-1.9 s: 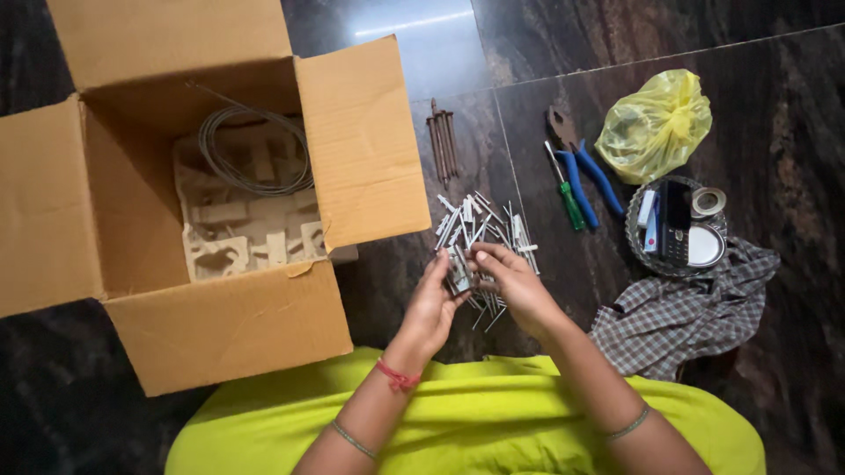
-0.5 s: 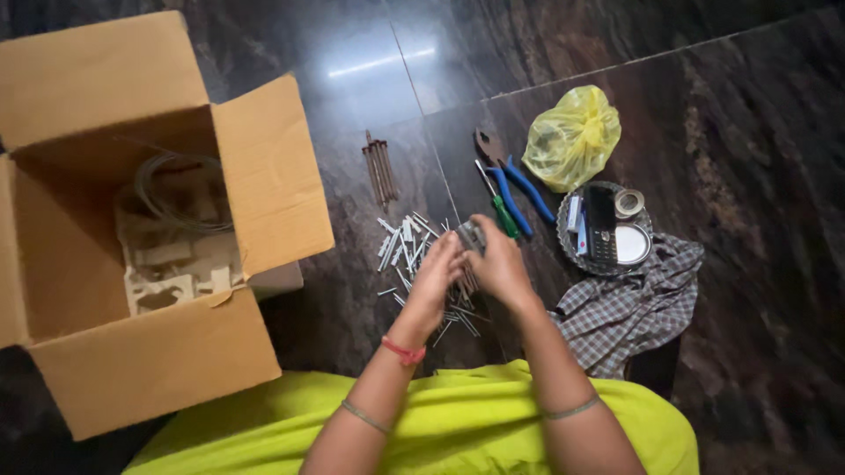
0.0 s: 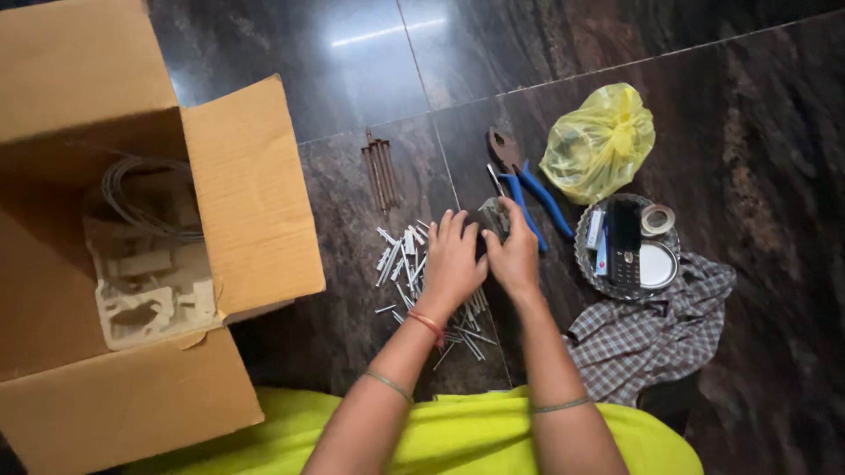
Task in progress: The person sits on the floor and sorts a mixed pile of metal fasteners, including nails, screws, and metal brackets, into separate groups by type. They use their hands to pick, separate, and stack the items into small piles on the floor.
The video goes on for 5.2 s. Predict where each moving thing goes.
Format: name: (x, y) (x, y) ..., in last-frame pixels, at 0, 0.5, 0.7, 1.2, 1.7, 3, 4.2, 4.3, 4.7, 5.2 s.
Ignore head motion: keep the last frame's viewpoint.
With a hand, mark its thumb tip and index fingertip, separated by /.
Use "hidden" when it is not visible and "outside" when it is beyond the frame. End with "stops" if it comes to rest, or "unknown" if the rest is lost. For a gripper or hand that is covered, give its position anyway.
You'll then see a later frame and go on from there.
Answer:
stack of metal brackets: (494, 216) (479, 201) (478, 187) (478, 163) (477, 158) (478, 173) stops
pile of silver nails and screws: (429, 290) (429, 290) (429, 290) (429, 290) (429, 290) (422, 334) (418, 345) (417, 343) (425, 333) (417, 334)
left hand: (486, 252)/(474, 222) (474, 229)/(466, 205) (470, 210)/(448, 184) (467, 218)/(447, 183) (472, 224)/(448, 183) (417, 294)/(407, 257) (404, 333)/(395, 311) (406, 336)/(399, 315) (397, 352)/(381, 330) (419, 361)/(406, 342)
right hand: (487, 231)/(503, 198) (483, 218)/(490, 185) (478, 205)/(489, 175) (474, 178)/(492, 153) (469, 172)/(494, 147) (443, 297)/(416, 262) (472, 316)/(461, 299) (481, 323)/(474, 304) (485, 358)/(488, 302) (452, 359)/(448, 309)

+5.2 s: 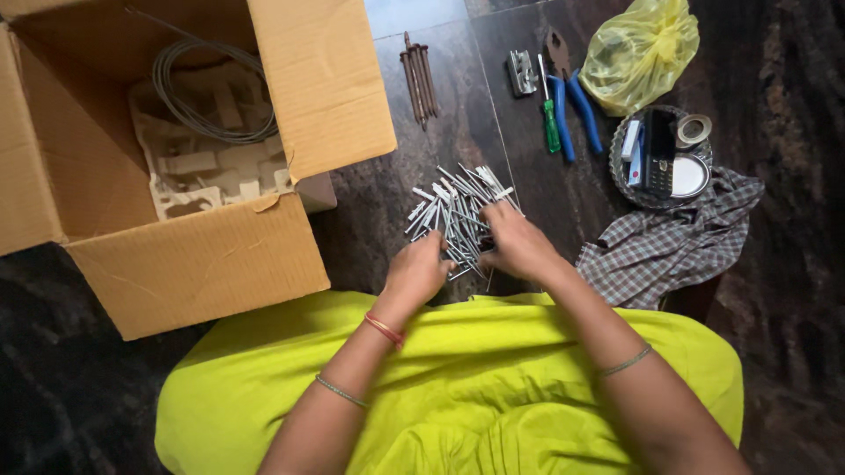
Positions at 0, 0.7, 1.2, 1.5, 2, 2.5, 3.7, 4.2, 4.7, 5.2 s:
white plastic wall plug: hidden hidden hidden hidden hidden hidden hidden (506, 194) (509, 199) (486, 203)
left hand: (453, 264)/(441, 247) (443, 263)/(435, 250) (471, 284)/(461, 277) (468, 268)/(458, 260) (439, 227)/(429, 222) (411, 236)/(402, 225) (445, 245)/(451, 224) (456, 239)/(457, 221) (444, 217)/(440, 207) (437, 209)/(436, 204)
right hand: (485, 263)/(483, 213) (507, 261)/(488, 206) (521, 254)/(524, 227) (512, 248)/(525, 215) (489, 228)/(489, 210) (486, 251)/(483, 217) (494, 231)/(465, 217) (524, 203)/(518, 184) (511, 205)/(513, 194) (485, 209)/(491, 198)

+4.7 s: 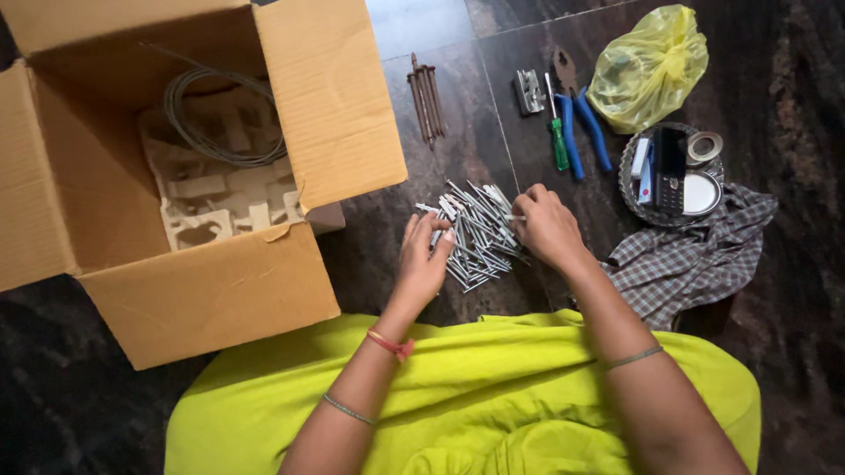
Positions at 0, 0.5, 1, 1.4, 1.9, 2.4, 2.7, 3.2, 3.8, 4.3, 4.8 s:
white plastic wall plug: (514, 218) (490, 222) (462, 231) (445, 233) (404, 215) (397, 217) (398, 221) (393, 222) (411, 230) (415, 240) (440, 247)
left hand: (448, 237)/(444, 227) (441, 228)/(440, 223) (454, 236)/(465, 234) (437, 228)/(445, 226) (403, 219)/(403, 205) (403, 223)/(398, 206) (398, 218)/(396, 211) (391, 218)/(390, 211) (402, 215)/(405, 214) (407, 223)/(410, 218) (429, 227)/(445, 230)
right hand: (515, 224)/(517, 213) (489, 228)/(496, 217) (465, 238)/(459, 232) (469, 237)/(457, 222) (457, 274)/(437, 260) (489, 239)/(462, 229) (498, 235)/(468, 227) (484, 235)/(463, 226) (446, 216)/(453, 214) (449, 212)/(455, 208) (462, 240)/(461, 236)

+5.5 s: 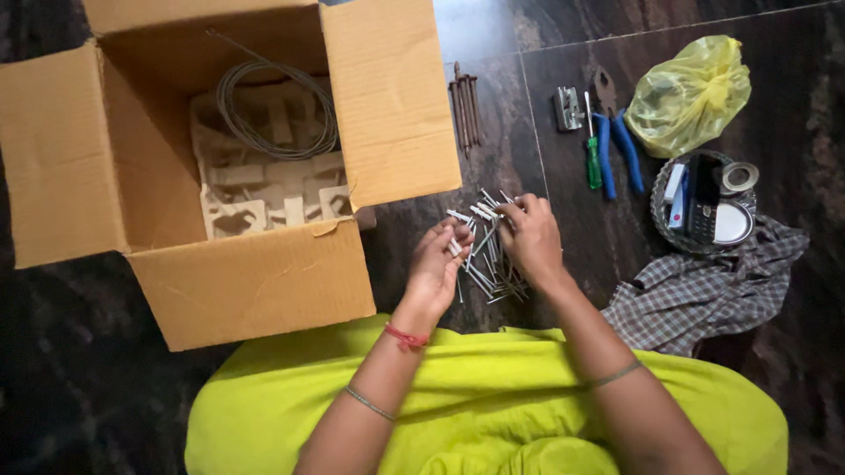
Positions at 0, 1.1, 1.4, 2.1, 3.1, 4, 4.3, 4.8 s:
white plastic wall plug: (453, 248) (445, 252) (443, 249) (445, 244) (448, 248) (450, 253) (463, 252) (472, 254)
white plastic wall plug: (457, 244) (449, 247) (447, 245) (447, 240) (451, 245) (452, 250) (466, 250) (476, 250)
white plastic wall plug: hidden (495, 222) (451, 227) (450, 242) (453, 244) (455, 249) (469, 249) (479, 249)
white plastic wall plug: hidden hidden hidden hidden hidden (506, 230) (503, 250) (484, 243)
left hand: (447, 228)/(453, 223) (441, 227)/(449, 226) (435, 224)/(445, 227) (430, 226)/(443, 226) (439, 225)/(449, 226) (442, 234)/(450, 228) (450, 237)/(466, 231) (458, 234)/(476, 233)
right hand: (501, 222)/(499, 209) (482, 217)/(487, 214) (459, 233)/(462, 226) (465, 229)/(469, 222) (479, 225)/(487, 220) (511, 237)/(514, 235) (504, 251)/(506, 247) (493, 254)/(498, 251)

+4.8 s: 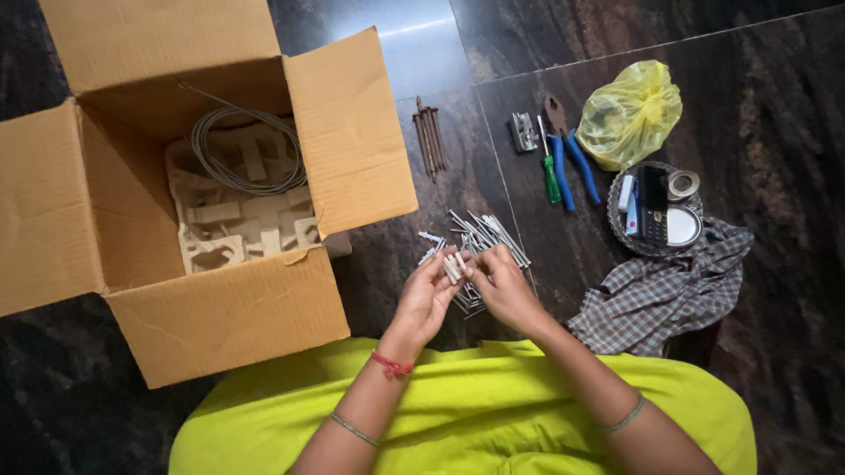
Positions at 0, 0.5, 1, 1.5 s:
white plastic wall plug: (450, 272) (422, 263) (413, 259) (414, 263)
white plastic wall plug: (454, 268) (425, 261) (416, 257) (416, 260)
white plastic wall plug: (457, 267) (426, 259) (418, 255) (419, 259)
white plastic wall plug: (461, 261) (429, 258) (419, 254) (420, 256)
left hand: (436, 254)/(453, 251) (418, 248)/(419, 239) (402, 247)/(410, 239) (404, 250)/(412, 243)
right hand: (470, 271)/(475, 267) (470, 267)/(475, 262) (442, 273)/(451, 250) (439, 273)/(445, 247)

